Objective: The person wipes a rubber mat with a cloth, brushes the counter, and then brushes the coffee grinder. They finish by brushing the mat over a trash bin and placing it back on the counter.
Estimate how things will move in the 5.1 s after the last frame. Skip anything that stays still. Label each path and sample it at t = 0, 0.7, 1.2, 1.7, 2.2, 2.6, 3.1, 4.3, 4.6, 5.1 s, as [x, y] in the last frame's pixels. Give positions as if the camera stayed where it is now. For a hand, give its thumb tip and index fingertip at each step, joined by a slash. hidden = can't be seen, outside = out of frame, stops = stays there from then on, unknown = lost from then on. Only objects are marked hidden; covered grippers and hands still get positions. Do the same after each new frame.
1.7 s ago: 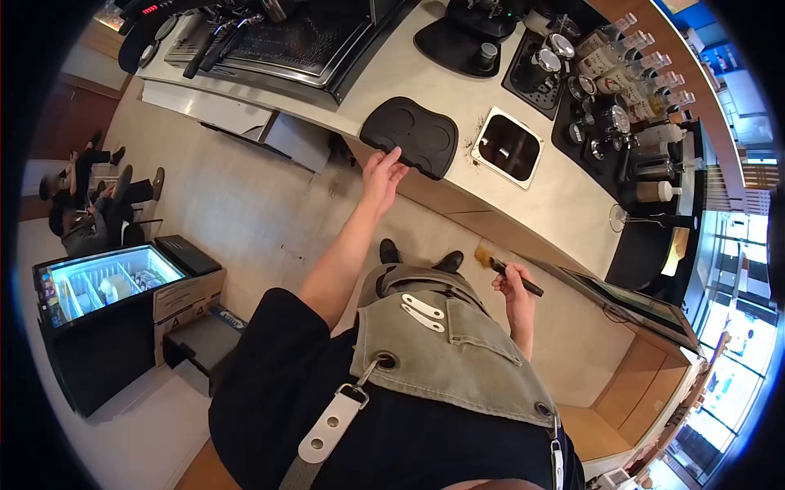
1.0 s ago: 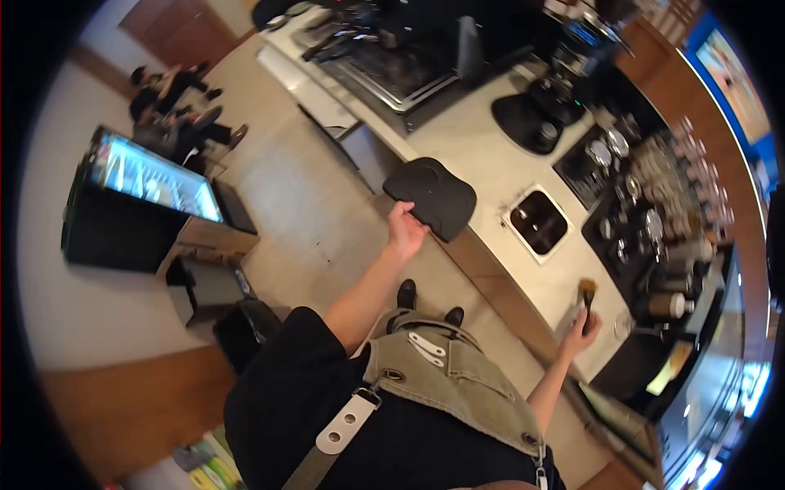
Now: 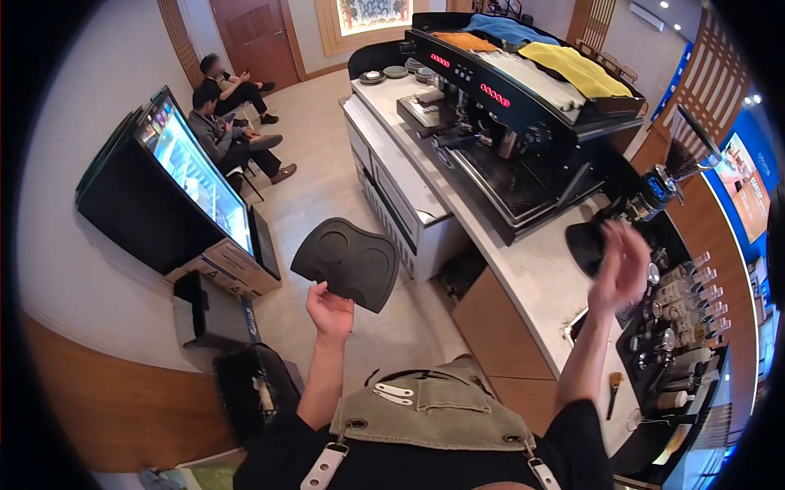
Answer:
black rubber tamping mat: [347, 262] [273, 180] [278, 145] [229, 171] [210, 186] [210, 187] [248, 169] [543, 290] stops
orange cloth: [464, 42] [454, 37] [333, 56] [246, 173] [228, 202] [229, 200] [269, 217] [554, 367] [541, 349] [521, 296]
left hand: [324, 283]/[328, 268] [261, 208]/[262, 193] [269, 163]/[268, 156] [244, 190]/[234, 181] [227, 205]/[217, 195] [227, 207]/[217, 197] [248, 200]/[243, 186] [531, 297]/[527, 289] [525, 299]/[513, 281] [525, 284]/[524, 280]
right hand: [612, 242]/[621, 226] [471, 42]/[478, 44] [334, 30]/[335, 27] [253, 170]/[252, 166] [231, 187]/[239, 186] [231, 179]/[238, 179] [264, 209]/[269, 212] [551, 373]/[557, 376] [555, 360]/[559, 362] [523, 296]/[533, 287]

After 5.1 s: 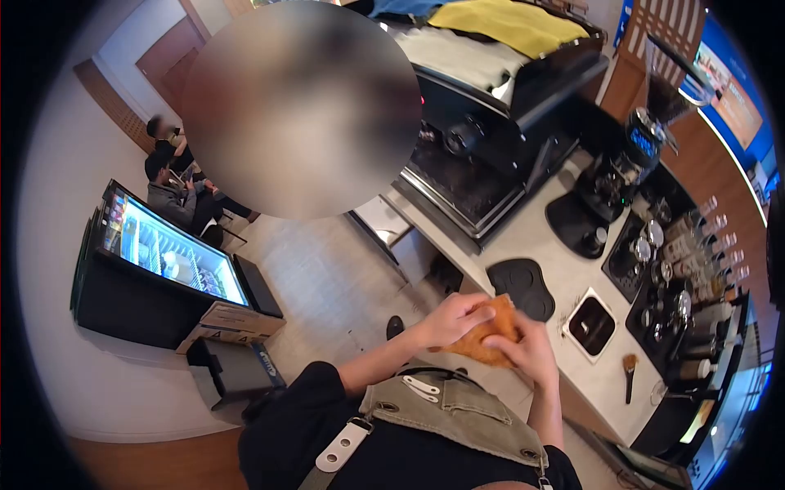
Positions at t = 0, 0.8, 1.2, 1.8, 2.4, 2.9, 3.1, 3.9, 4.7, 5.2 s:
black rubber tamping mat: [524, 287] [524, 287] [524, 287] [524, 287] [533, 293] [491, 339] [453, 398] outside outside outside
black-handled cleaning brush: [629, 377] [629, 377] [629, 377] [629, 377] [628, 376] [639, 393] [637, 396] outside outside [335, 488]
orange cloth: [489, 332] [359, 18] [378, 34] [394, 39] hidden hidden hidden hidden hidden hidden
left hand: [490, 321]/[490, 313] [333, 1]/[338, 1] [371, 37]/[379, 31] [377, 206]/[402, 218] [512, 305]/[504, 312] [476, 342]/[481, 329] [438, 408]/[442, 382] outside outside outside
right hand: [487, 340]/[500, 323] [343, 24]/[359, 23] [364, 207]/[370, 198] [518, 376]/[522, 371] [623, 398]/[629, 396] [652, 391]/[654, 390] [633, 392]/[633, 391] outside outside outside

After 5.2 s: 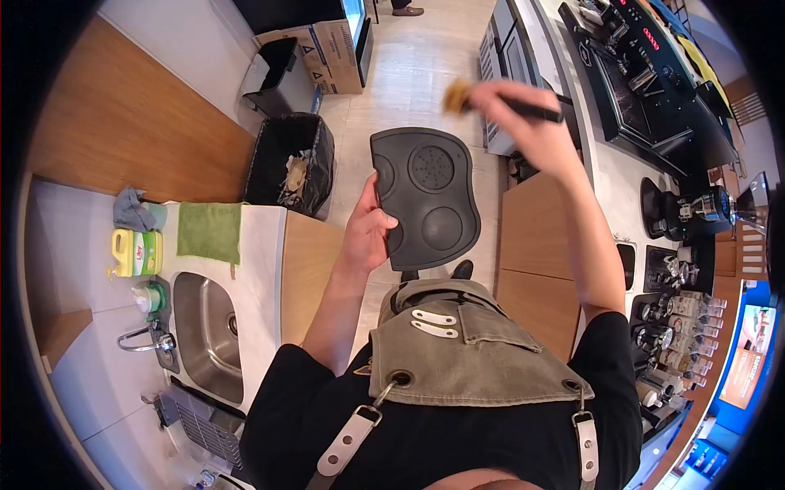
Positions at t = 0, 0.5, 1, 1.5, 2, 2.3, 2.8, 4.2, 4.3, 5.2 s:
black rubber tamping mat: [426, 198] [419, 190] [424, 187] [424, 180] [425, 181] [429, 181] [424, 166] [425, 157] [430, 149] [459, 204]
black-handled cleaning brush: [503, 104] [502, 142] [485, 176] [487, 201] [487, 174] [500, 146] [487, 191] [515, 185] [470, 254] [525, 154]
left hand: [391, 220]/[397, 165] [404, 221]/[393, 164] [412, 217]/[396, 165] [412, 218]/[397, 164] [421, 220]/[413, 169] [426, 218]/[415, 174] [421, 210]/[406, 166] [414, 191]/[399, 137] [416, 187]/[398, 135] [430, 228]/[439, 163]
right hand: [484, 102]/[475, 97] [495, 141]/[495, 132] [481, 165]/[470, 171] [483, 191]/[467, 198] [483, 171]/[465, 177] [494, 134]/[479, 136] [485, 178]/[473, 185] [502, 188]/[498, 159] [463, 258]/[444, 232] [510, 154]/[498, 133]

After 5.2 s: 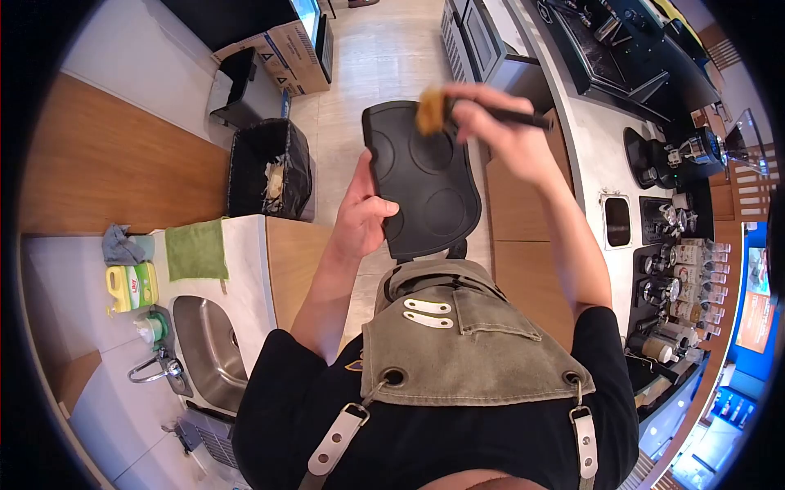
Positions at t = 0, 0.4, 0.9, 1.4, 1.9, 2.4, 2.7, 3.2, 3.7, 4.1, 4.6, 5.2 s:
black rubber tamping mat: [422, 179] [435, 204] [431, 195] [405, 151] [379, 140] [385, 168] [391, 166] [396, 174] [399, 173] [400, 149] [417, 198] [411, 197]
black-handled cleaning brush: [481, 114] [434, 170] [452, 152] [435, 178] [461, 199] [430, 206] [415, 218] [442, 166] [513, 155] [491, 211] [528, 143] [508, 117]
left hand: [391, 208]/[390, 140] [400, 207]/[404, 151] [398, 207]/[405, 143] [370, 153]/[382, 131] [348, 131]/[358, 130] [357, 140]/[376, 143] [362, 153]/[382, 154] [361, 162]/[379, 159] [344, 163]/[367, 150] [346, 145]/[373, 135] [352, 148]/[403, 138] [351, 141]/[408, 138]
right hand: [460, 116]/[446, 98] [414, 169]/[402, 152] [429, 159]/[410, 145] [416, 179]/[404, 162] [442, 208]/[428, 196] [413, 211]/[409, 187] [404, 209]/[400, 191] [421, 167]/[413, 157] [482, 148]/[478, 146] [469, 214]/[462, 205] [513, 127]/[508, 117] [484, 109]/[485, 97]

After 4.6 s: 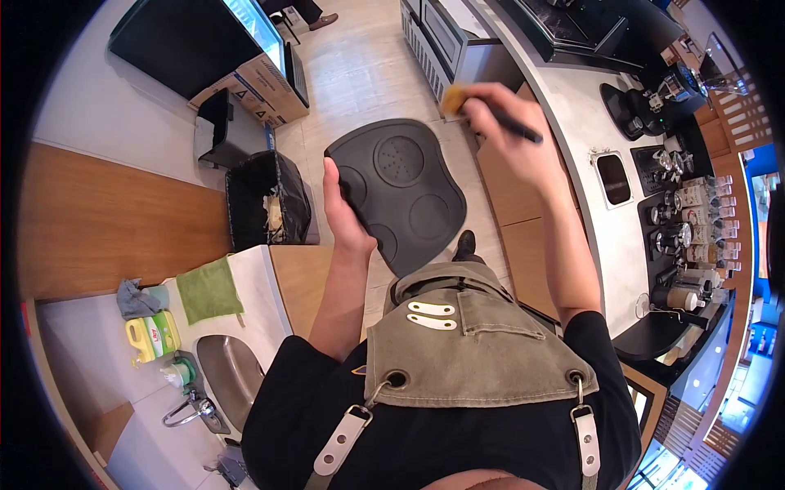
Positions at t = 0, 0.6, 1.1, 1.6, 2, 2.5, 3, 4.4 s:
black rubber tamping mat: [396, 194] [388, 194] [378, 186] [376, 151] [421, 173] [462, 128] [522, 105] [468, 21]
black-handled cleaning brush: [491, 115] [462, 95] [438, 184] [486, 231] [441, 150] [480, 123] [553, 78] [528, 103]
left hand: [325, 160]/[371, 140] [323, 154]/[377, 139] [317, 164]/[360, 145] [323, 130]/[352, 112] [415, 155]/[444, 135] [459, 109]/[469, 93] [511, 86]/[521, 80] [461, 14]/[459, 17]
right hand: [471, 103]/[466, 96] [437, 93]/[437, 82] [415, 190]/[405, 175] [477, 233]/[460, 231] [428, 154]/[436, 143] [472, 129]/[473, 115] [549, 69]/[540, 76] [522, 94]/[526, 103]

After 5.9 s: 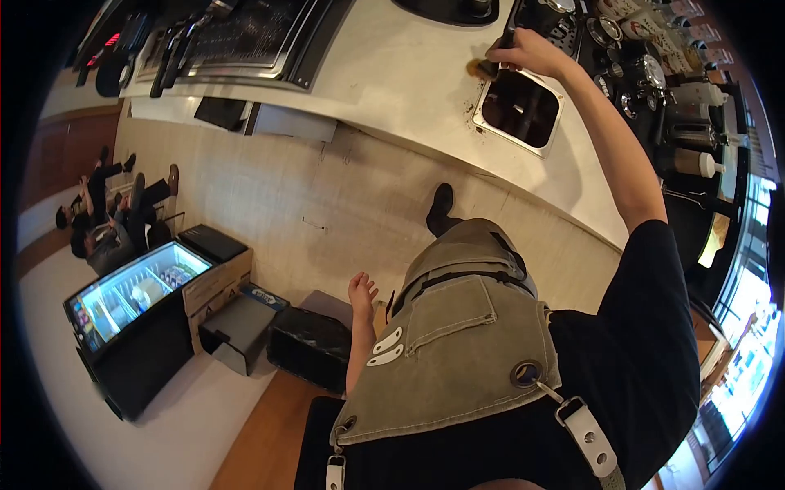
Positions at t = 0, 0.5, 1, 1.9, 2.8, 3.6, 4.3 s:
black-handled cleaning brush: [493, 58] [465, 155] [523, 242] [566, 150] [485, 142] [493, 119] [525, 236]
left hand: [365, 274]/[364, 272] [406, 331]/[406, 328] [444, 349]/[440, 344] [457, 346]/[450, 342] [459, 345]/[459, 341] [459, 345]/[458, 342] [444, 344]/[442, 339]
right hand: [491, 54]/[508, 61] [465, 158]/[468, 150] [524, 245]/[518, 238] [567, 143]/[554, 153] [498, 128]/[502, 144] [485, 116]/[499, 116] [523, 229]/[525, 232]

